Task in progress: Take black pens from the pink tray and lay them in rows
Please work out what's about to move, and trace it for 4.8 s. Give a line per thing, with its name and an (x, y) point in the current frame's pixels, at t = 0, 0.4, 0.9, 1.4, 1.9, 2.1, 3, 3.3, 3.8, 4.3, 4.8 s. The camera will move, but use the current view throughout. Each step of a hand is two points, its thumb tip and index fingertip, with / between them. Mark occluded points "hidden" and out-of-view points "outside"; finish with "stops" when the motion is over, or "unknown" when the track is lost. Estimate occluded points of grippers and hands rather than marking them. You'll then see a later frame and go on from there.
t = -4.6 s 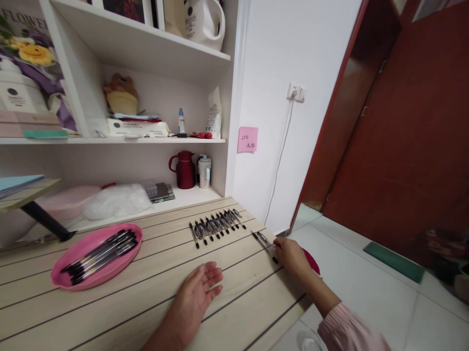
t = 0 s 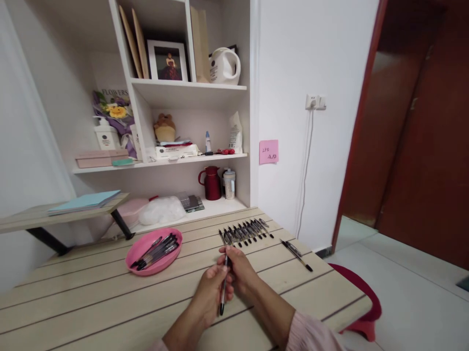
black gel pen: (224, 284) (225, 281) (222, 283) (224, 285) (225, 286) (225, 286) (225, 286) (226, 287) (230, 293) stops
clear pen cap with black clip: (226, 257) (235, 235) (246, 238) (275, 247) (279, 245) (278, 246) (286, 250) stops
left hand: (230, 268)/(228, 272) (229, 267)/(232, 267) (227, 268)/(230, 266) (230, 269)/(232, 267) (231, 270)/(233, 268) (231, 271)/(234, 270) (231, 272)/(234, 271) (233, 273)/(235, 272) (238, 279)/(236, 281) (235, 273)/(237, 279) (235, 273)/(238, 279)
right hand: (226, 244)/(222, 251) (238, 228)/(233, 232) (243, 241)/(243, 243) (281, 255)/(282, 256) (282, 253)/(287, 253) (286, 255)/(289, 256) (294, 259)/(299, 260) (293, 256)/(295, 258) (234, 255)/(239, 265) (234, 255)/(234, 263) (234, 256)/(235, 264)

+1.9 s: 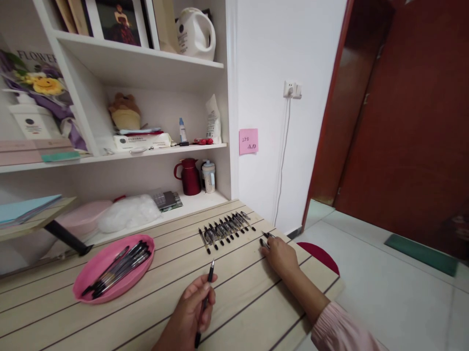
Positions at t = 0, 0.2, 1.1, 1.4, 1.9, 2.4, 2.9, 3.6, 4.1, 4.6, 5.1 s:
black gel pen: (204, 302) (204, 303) (204, 304) (206, 305) (209, 314) (207, 316) (207, 316) (206, 312) stops
small silver pen nose cone: (213, 263) (213, 264) (213, 265) (214, 266) (218, 271) hidden hidden (217, 266) (262, 261) hidden hidden
left hand: (211, 283)/(214, 278) (211, 283)/(215, 279) (211, 284)/(215, 281) (213, 286)/(217, 282) (220, 293)/(217, 294) (216, 287)/(219, 292) (216, 286)/(219, 291) (215, 286)/(217, 291) stops
right hand: (265, 248)/(269, 247) (268, 250)/(271, 249) (276, 253)/(280, 253) (275, 251)/(277, 252) (214, 266)/(221, 274) (214, 267)/(214, 274) (214, 267)/(216, 274) (219, 255)/(216, 259) (267, 262)/(263, 260) (287, 258)/(286, 261) (286, 256)/(286, 258)

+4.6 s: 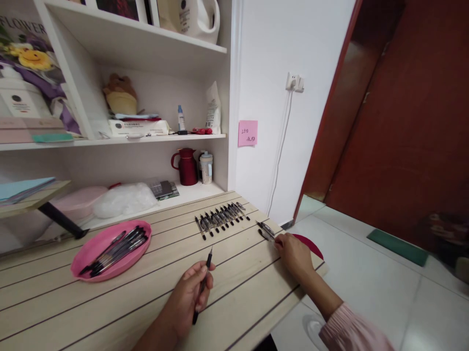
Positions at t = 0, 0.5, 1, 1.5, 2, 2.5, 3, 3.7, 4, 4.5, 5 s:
black gel pen: (203, 286) (203, 286) (210, 281) (257, 246) (268, 242) stops
left hand: (209, 267)/(213, 269) (210, 267)/(213, 268) (209, 269)/(205, 265) (208, 267)/(210, 260) (213, 268)/(214, 264) (214, 269)/(216, 265) (215, 270)/(216, 266) (213, 281)/(214, 279) (135, 250)/(140, 247) (118, 267)/(119, 262) (180, 251)/(175, 249)
right hand: (278, 244)/(277, 247) (276, 243)/(277, 245) (236, 296)/(237, 302) (272, 256)/(269, 261) (278, 249)/(280, 250) (278, 246)/(280, 251) (278, 248)/(281, 251) (227, 284)/(228, 288) (186, 285)/(189, 287) (179, 283)/(183, 288) (194, 237)/(193, 246)

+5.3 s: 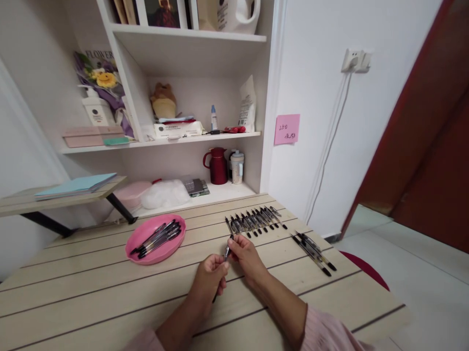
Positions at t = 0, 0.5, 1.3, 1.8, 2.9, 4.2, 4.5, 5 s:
black gel pen: (222, 269) (222, 272) (222, 276) (221, 277) (224, 283) (225, 284) (226, 285) (228, 288)
clear pen cap with black clip: (229, 247) (228, 247) (228, 248) (229, 247) (242, 235) (298, 250) stops
left hand: (232, 262)/(227, 266) (229, 263)/(228, 269) (230, 266)/(230, 270) (227, 263)/(230, 267) (230, 271)/(236, 266) (231, 272)/(236, 265) (233, 274)/(237, 268) (238, 280)/(237, 276)
right hand: (228, 239)/(233, 247) (225, 246)/(233, 254) (226, 250)/(227, 251) (227, 251)/(224, 246) (244, 233)/(240, 228) (304, 255)/(311, 258) (307, 255)/(313, 257) (242, 256)/(245, 262)

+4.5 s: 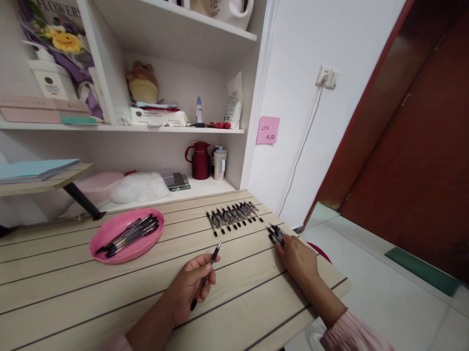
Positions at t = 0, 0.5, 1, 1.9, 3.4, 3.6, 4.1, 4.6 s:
small silver pen nose cone: (219, 245) (221, 250) (220, 249) (222, 248) (241, 259) (242, 260) (244, 260) (238, 264)
left hand: (214, 266)/(217, 260) (219, 271)/(217, 268) stops
right hand: (279, 244)/(284, 247) (223, 248)/(225, 253) (223, 244)/(218, 249) (223, 245)/(218, 248) (247, 265)/(246, 271) (246, 265)/(245, 269) (251, 264)/(248, 267) (238, 265)/(242, 263)

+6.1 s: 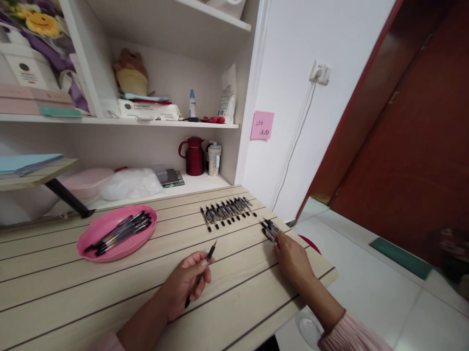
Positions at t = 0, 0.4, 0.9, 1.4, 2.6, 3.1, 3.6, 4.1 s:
black gel pen: (200, 275) (200, 275) (200, 274) (200, 275) (269, 242) (267, 237) stops
right hand: (280, 247)/(276, 245) (279, 245)/(276, 245) (279, 246)/(281, 247) (279, 244)/(280, 246) (280, 250)/(281, 258) (275, 245)/(276, 251) (275, 246)/(278, 248) (277, 246)/(280, 249)

